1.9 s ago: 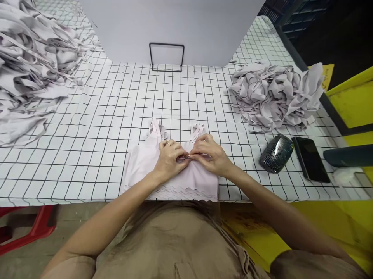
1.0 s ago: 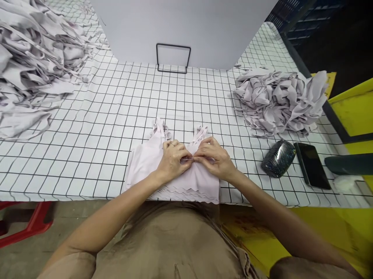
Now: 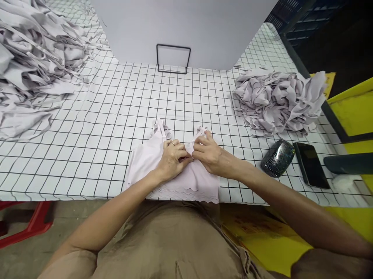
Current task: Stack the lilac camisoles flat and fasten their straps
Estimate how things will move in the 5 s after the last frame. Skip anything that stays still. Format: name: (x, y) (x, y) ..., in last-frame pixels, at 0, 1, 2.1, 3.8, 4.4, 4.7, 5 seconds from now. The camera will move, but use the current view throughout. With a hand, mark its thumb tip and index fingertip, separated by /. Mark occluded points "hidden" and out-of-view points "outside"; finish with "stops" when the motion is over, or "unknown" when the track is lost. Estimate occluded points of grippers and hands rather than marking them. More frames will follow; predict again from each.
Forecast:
lilac camisole: (177, 171) (189, 171) (186, 185) stops
lilac camisole: hidden hidden (277, 89) (206, 73) (204, 83) (181, 92) (197, 96)
left hand: (193, 158)/(191, 162) (190, 161)/(190, 143) (128, 159)/(130, 139) (157, 79)/(153, 62) (150, 73)/(132, 76) (127, 60)/(129, 63) (153, 79)/(148, 74)
right hand: (197, 154)/(196, 164) (206, 127)/(199, 125) (267, 72)/(266, 77) outside/(226, 20) outside/(263, 19) (226, 90)/(220, 89) unknown

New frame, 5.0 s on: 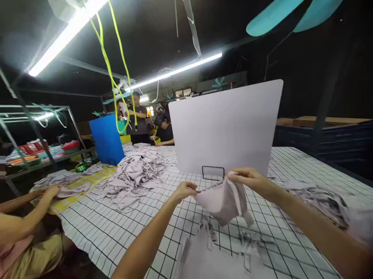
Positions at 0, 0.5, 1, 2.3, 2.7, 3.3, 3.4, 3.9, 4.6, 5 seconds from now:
lilac camisole: (224, 200) (234, 200) (242, 196) (226, 178) (223, 161) (224, 255) (225, 268) outside outside (224, 276)
left hand: (201, 187)/(198, 184) (211, 162)/(208, 168) (223, 164)/(219, 169) (193, 168)/(192, 164) unknown
right hand: (224, 173)/(230, 184) (235, 181)/(236, 180) (248, 181)/(249, 181) (262, 168)/(267, 167) (257, 167)/(264, 166) outside outside outside (196, 199)/(197, 198) (203, 184)/(203, 181)

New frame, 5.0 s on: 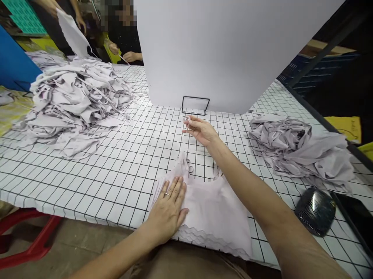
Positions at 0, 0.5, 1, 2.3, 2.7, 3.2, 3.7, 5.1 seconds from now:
left hand: (187, 206)/(188, 183) (174, 175)/(180, 168) (174, 154)/(175, 151) (179, 158)/(177, 157) (180, 157)/(175, 158) (174, 164)/(169, 165) (178, 162)/(174, 164) (191, 189)/(190, 191)
right hand: (187, 122)/(188, 117) (192, 132)/(191, 134) (185, 138)/(187, 141) (183, 149)/(188, 156) (182, 145)/(189, 152) (175, 143)/(186, 148) (174, 161)/(170, 162) (193, 188)/(195, 192)

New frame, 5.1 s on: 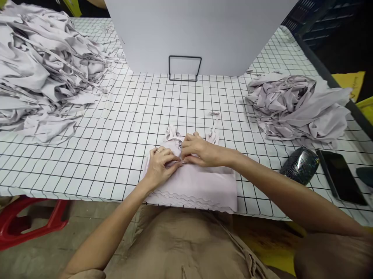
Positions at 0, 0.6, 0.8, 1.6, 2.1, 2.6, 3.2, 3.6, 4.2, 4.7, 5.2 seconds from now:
lilac camisole: (192, 178) (192, 178) (192, 178) (192, 178) (192, 178) (192, 175) (192, 175) (194, 175) (201, 177) (195, 180) (199, 184)
left hand: (181, 162)/(180, 163) (181, 162)/(179, 163) (181, 162)/(179, 163) (181, 162)/(178, 163) (179, 161)/(176, 162) (171, 161)/(168, 154) (151, 178)/(151, 168) (175, 181)/(168, 157) (190, 160)/(195, 156) (223, 169)/(227, 173) (231, 174)/(231, 176)
right hand: (182, 160)/(185, 164) (180, 160)/(186, 165) (181, 161)/(187, 165) (181, 158)/(186, 162) (174, 150)/(180, 151) (169, 123)/(168, 127) (233, 182)/(235, 189) (218, 176)/(216, 158) (240, 93)/(241, 95) (234, 187)/(225, 188) (232, 174)/(233, 180)

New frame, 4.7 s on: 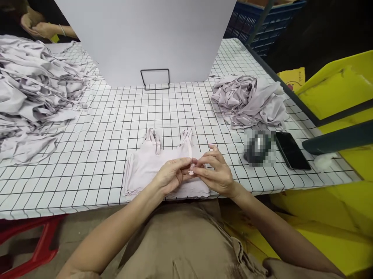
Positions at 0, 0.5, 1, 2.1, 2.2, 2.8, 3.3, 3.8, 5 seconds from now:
left hand: (190, 157)/(194, 160) (193, 159)/(196, 162) (198, 166)/(194, 168) (186, 160)/(187, 160) stops
right hand: (198, 169)/(191, 172) (193, 158)/(197, 164) (195, 155)/(198, 153) (189, 154)/(189, 158) (189, 156)/(190, 159) (188, 157)/(190, 161) (187, 159)/(192, 162) (188, 158)/(191, 161) (188, 155)/(187, 159)

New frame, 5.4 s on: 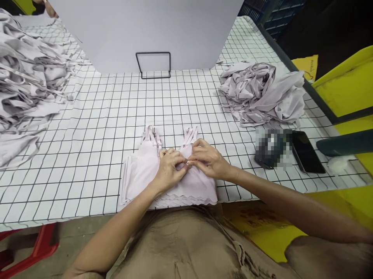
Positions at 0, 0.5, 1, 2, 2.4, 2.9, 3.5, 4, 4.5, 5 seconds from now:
lilac camisole: hidden hidden hidden hidden hidden hidden (315, 37) (208, 32) (171, 77) (186, 93)
left hand: (189, 164)/(189, 167) (190, 165)/(190, 169) (190, 166)/(189, 162) (161, 183)/(146, 158) (165, 171)/(152, 146) (129, 167)/(116, 142) (187, 110)/(183, 102) (186, 52)/(183, 53) (129, 24)/(154, 23) (156, 76)/(155, 76)
right hand: (190, 160)/(189, 165) (189, 160)/(191, 163) (184, 121)/(188, 129) (189, 192)/(198, 162) (179, 150)/(182, 125) unknown

